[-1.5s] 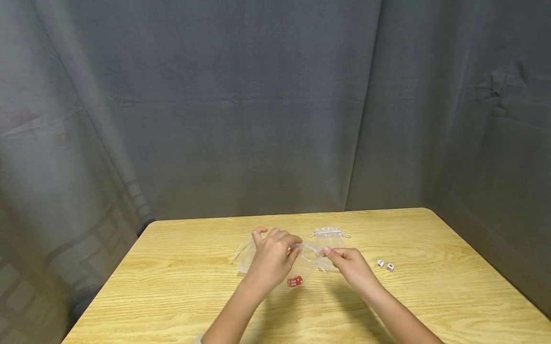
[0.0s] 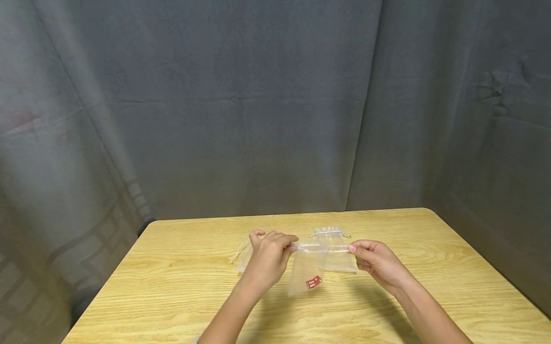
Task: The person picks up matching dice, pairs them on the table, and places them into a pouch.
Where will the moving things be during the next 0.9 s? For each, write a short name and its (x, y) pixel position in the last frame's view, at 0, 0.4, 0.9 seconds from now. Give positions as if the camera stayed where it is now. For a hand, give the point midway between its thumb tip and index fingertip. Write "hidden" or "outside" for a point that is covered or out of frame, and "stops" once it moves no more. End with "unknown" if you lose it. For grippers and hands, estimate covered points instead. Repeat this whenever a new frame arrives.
left hand: (302, 248) (295, 242) (291, 245)
right hand: (354, 254) (365, 249) (374, 244)

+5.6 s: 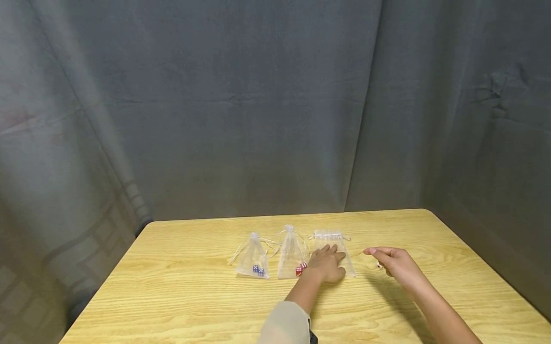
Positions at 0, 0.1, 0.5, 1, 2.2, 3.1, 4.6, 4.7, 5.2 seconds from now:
white die: hidden hidden (389, 268) (389, 268) (383, 260) (352, 281) (340, 310) stops
right hand: (373, 253) (377, 251) (384, 253) (393, 266) (386, 264) (353, 286) (346, 306) (349, 300) (365, 284)

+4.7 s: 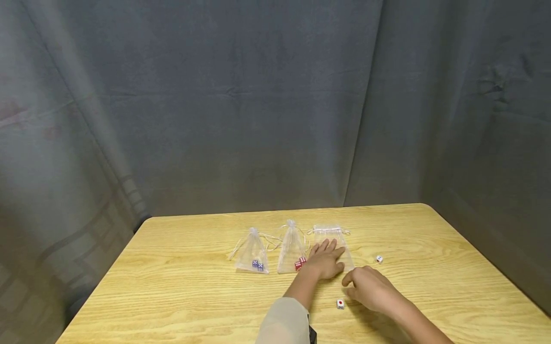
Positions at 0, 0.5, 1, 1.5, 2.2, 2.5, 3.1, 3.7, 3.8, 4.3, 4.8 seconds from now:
white die: (379, 258) (379, 258) (379, 258) (379, 258) (379, 259) (377, 259) (377, 262) (376, 260) (375, 259) (368, 263) (361, 271)
right hand: (349, 295) (365, 279) (380, 261) (385, 260) (384, 261) (384, 262) (383, 265) (381, 264) (380, 265) (374, 269) (366, 277)

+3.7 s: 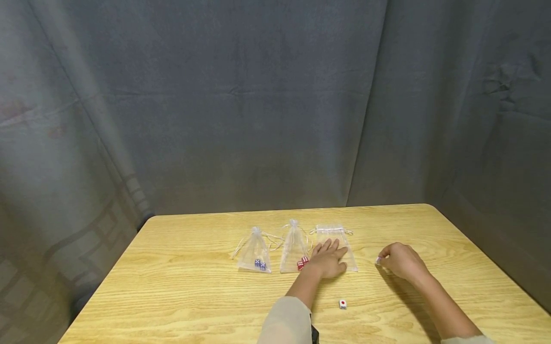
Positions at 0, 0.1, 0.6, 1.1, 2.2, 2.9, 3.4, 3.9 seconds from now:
sheer drawstring pouch: (333, 240) (333, 240) (333, 240) (333, 240) (333, 240) (333, 240) (334, 243) (346, 241)
white die: (379, 261) (378, 260) (371, 264) (364, 271) (351, 303) (355, 307) stops
right hand: (384, 265) (383, 265) (376, 269) (368, 277) (357, 311) (362, 307) (362, 304) (359, 299)

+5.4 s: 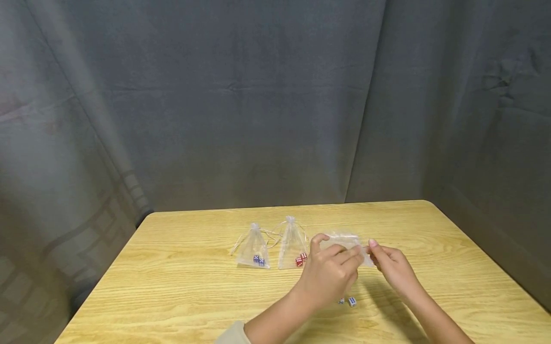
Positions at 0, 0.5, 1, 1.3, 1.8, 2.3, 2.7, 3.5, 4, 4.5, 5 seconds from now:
sheer drawstring pouch: (351, 247) (355, 265) (359, 272) (353, 271) (351, 272) (350, 263) (339, 273) (330, 269) stops
white die: (352, 301) (352, 301) (352, 301) (352, 301) (352, 301) (352, 301) (352, 301) (352, 301) (352, 303) (355, 285) (360, 262)
left hand: (363, 264) (374, 286) (362, 278) (337, 248) (335, 256) (342, 262) (335, 256) (328, 248) stops
right hand: (373, 252) (366, 260) (372, 259) (370, 257) (363, 265) (365, 262) (359, 266) (355, 304) (357, 312) (359, 293) (364, 268)

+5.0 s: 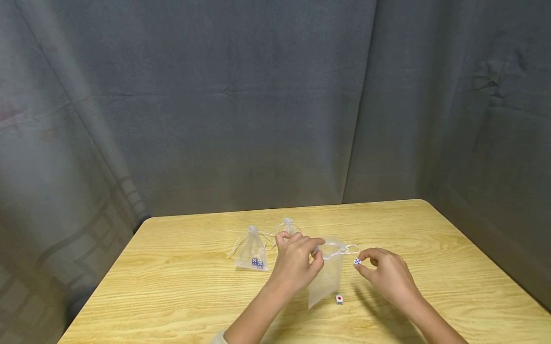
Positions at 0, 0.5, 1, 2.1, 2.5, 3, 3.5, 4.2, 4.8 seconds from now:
white die: (357, 262) (366, 246) (363, 237) (321, 280) (318, 281) stops
right hand: (362, 268) (372, 251) (370, 241) (352, 240) (354, 244) (349, 253) (342, 267) (341, 295) (342, 307)

